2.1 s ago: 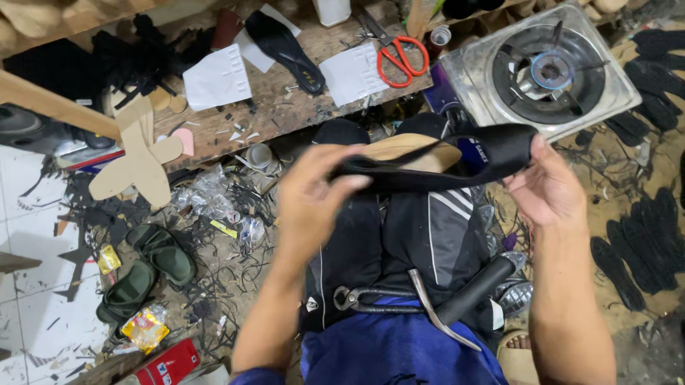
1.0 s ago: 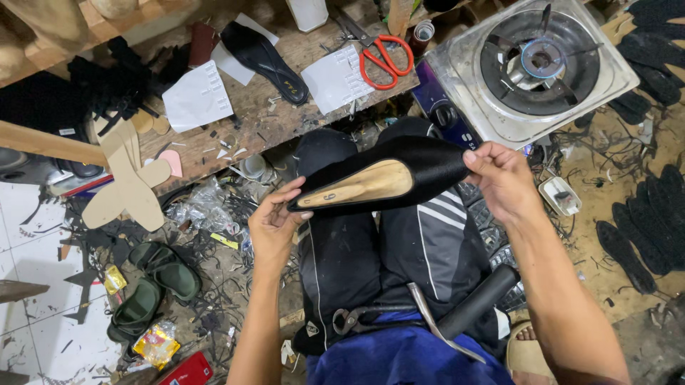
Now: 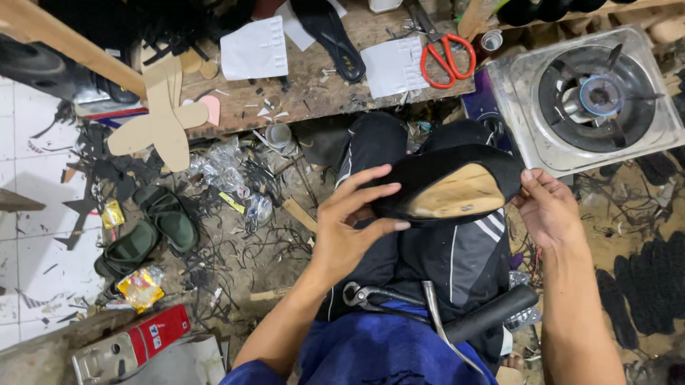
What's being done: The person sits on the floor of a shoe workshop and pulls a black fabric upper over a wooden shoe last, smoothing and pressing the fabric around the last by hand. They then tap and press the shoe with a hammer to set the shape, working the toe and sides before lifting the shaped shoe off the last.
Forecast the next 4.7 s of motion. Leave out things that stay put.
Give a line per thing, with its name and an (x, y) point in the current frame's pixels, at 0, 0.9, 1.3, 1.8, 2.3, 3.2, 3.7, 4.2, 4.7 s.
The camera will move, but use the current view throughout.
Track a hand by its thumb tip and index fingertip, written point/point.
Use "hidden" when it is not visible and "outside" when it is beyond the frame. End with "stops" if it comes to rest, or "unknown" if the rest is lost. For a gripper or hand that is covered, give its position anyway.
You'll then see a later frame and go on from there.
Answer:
wooden shoe last with black fabric upper: (449, 187) (538, 227) (517, 204) (552, 207) (632, 185) (596, 250) (617, 212) (568, 106) (555, 155)
black-handled metal lasting pincers: (383, 298) (383, 298) (383, 298) (383, 298) (383, 298) (383, 298) (383, 298) (493, 283) (647, 233)
left hand: (402, 223)/(400, 185) (493, 277)/(492, 232) (441, 235)/(440, 200) (470, 226)/(477, 191) outside (593, 229)/(582, 192) (626, 194)/(609, 159) (583, 79)/(570, 45) (559, 147)/(562, 107)
right hand: (530, 173)/(525, 177) (626, 212)/(625, 214) (611, 203)/(612, 206) (650, 213)/(649, 218) outside (617, 242)/(630, 204) (623, 275)/(651, 268) (484, 300)/(489, 283) (600, 253)/(595, 241)

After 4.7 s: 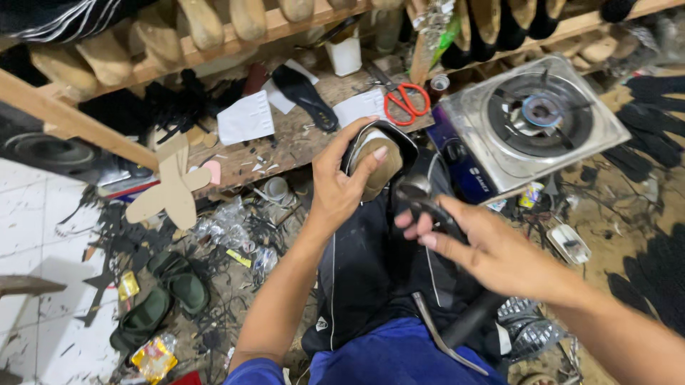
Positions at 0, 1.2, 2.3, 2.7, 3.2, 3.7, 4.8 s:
wooden shoe last with black fabric upper: (380, 160) (372, 179) (302, 226) (343, 262) (306, 262) (285, 250) (283, 191)
black-handled metal lasting pincers: (433, 212) (402, 192) (348, 246) (387, 234) (339, 220) (336, 361) (336, 361)
left hand: (380, 154)/(370, 121) (371, 181)/(371, 141) (283, 209)/(281, 171) (336, 211)/(334, 178) (309, 228)/(308, 194) (274, 234)/(279, 208) (256, 184)/(274, 173)
right hand: (427, 240)/(425, 230) (383, 217)/(401, 213) (331, 297)/(342, 282) (358, 256)/(364, 249) (302, 233)/(318, 229) (328, 287)/(336, 265) (291, 280)/(302, 232)

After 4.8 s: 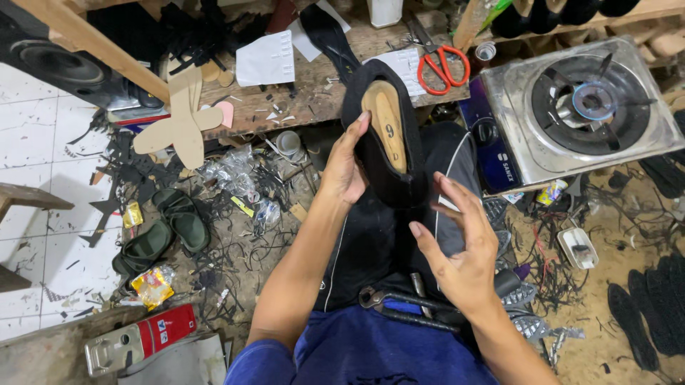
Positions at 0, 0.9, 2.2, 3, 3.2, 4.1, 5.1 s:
wooden shoe last with black fabric upper: (385, 134) (365, 148) (349, 152) (346, 157) (341, 169) (379, 273) (377, 269)
left hand: (361, 122)/(376, 113) (346, 150)/(347, 130) (334, 153)/(339, 135) (322, 149)/(335, 135) (334, 175)/(331, 147) (347, 245)/(345, 251) (352, 238)/(346, 245)
right hand: (411, 227)/(443, 177) (400, 224)/(433, 228) (395, 244)/(427, 188) (377, 244)/(402, 233) (384, 248)/(398, 219) (419, 248)/(432, 254) (416, 237)/(420, 239)

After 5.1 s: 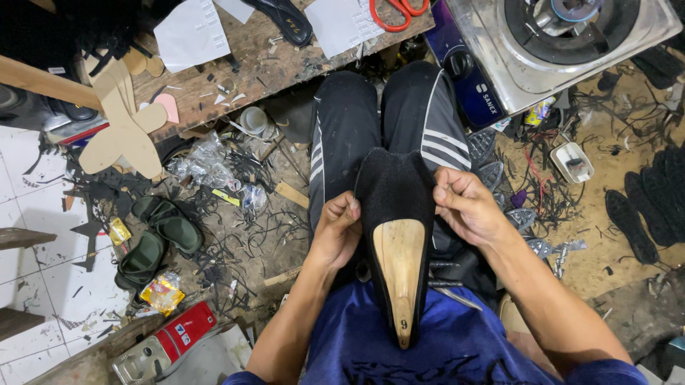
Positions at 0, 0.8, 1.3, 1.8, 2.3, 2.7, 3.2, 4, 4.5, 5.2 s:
wooden shoe last with black fabric upper: (397, 237) (393, 183) (387, 90) (366, 98) (369, 83) (374, 83) (380, 89) (384, 98) (401, 38) (366, 104)
black-handled metal lasting pincers: (439, 274) (439, 274) (418, 244) (455, 113) (438, 98) (449, 111) (447, 107) (462, 98) (479, 106) (376, 178)
left hand: (358, 208)/(353, 217) (353, 170)/(365, 158) (423, 90)/(414, 71) (411, 103)/(412, 59) (392, 89)/(398, 42) (407, 93)/(415, 47) (407, 96)/(421, 48) (421, 98)/(435, 46) (404, 32)/outside (328, 157)/(317, 129)
right hand: (437, 189)/(442, 190) (415, 176)/(406, 166) (394, 231)/(404, 226) (444, 139)/(433, 122) (429, 118)/(440, 109) (434, 128)/(442, 124) (437, 131)/(449, 115) (451, 116)/(452, 112) (477, 105)/(461, 109) (366, 203)/(365, 188)

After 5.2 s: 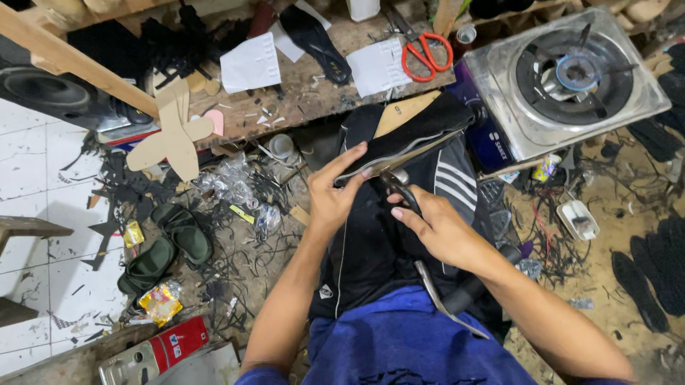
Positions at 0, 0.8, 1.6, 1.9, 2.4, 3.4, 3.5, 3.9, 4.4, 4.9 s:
wooden shoe last with black fabric upper: (405, 134) (416, 115) (418, 127) (416, 126) (420, 172) (405, 131) (408, 135) (410, 132) (399, 138) (395, 143)
black-handled metal lasting pincers: (405, 195) (397, 158) (407, 171) (386, 172) (382, 228) stops
left hand: (368, 172)/(363, 148) (369, 148)/(371, 119) (377, 169)/(376, 123) (368, 162)/(373, 122) (352, 184)/(359, 154) (395, 167)/(394, 137) (398, 157)/(397, 133) (393, 130)/(383, 95) (384, 122)/(377, 93) (370, 118)/(370, 100)
right hand: (396, 211)/(395, 200) (394, 172)/(407, 167) (403, 184)/(412, 179) (381, 180)/(390, 176) (464, 162)/(460, 141) (396, 212)/(429, 162) (402, 206)/(434, 160) (410, 206)/(439, 162) (406, 210)/(425, 171) (406, 213)/(427, 173)

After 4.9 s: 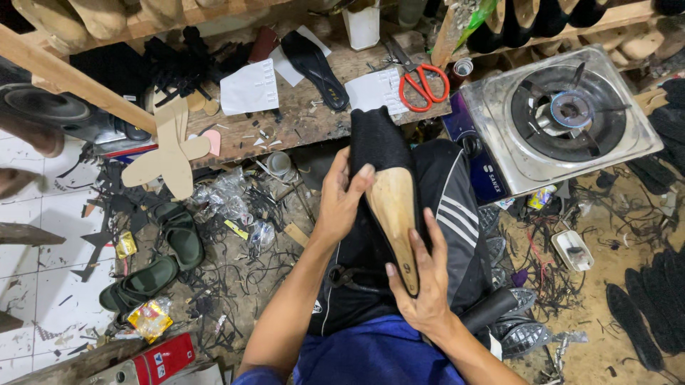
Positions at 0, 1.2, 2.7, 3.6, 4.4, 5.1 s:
wooden shoe last with black fabric upper: (386, 192) (361, 157) (374, 168) (391, 157) (414, 156) (409, 214)
black-handled metal lasting pincers: (366, 281) (366, 281) (366, 281) (376, 275) (381, 279) (381, 279)
left hand: (363, 166)/(364, 146) (336, 156)/(355, 149) (355, 196)/(346, 165) (400, 144)/(384, 109) (369, 170)/(335, 116) (413, 217)/(401, 150)
right hand: (395, 263)/(416, 228) (423, 247)/(426, 225) (424, 240)/(437, 196) (386, 284)/(386, 260) (460, 223)/(471, 182) (417, 215)/(425, 173)

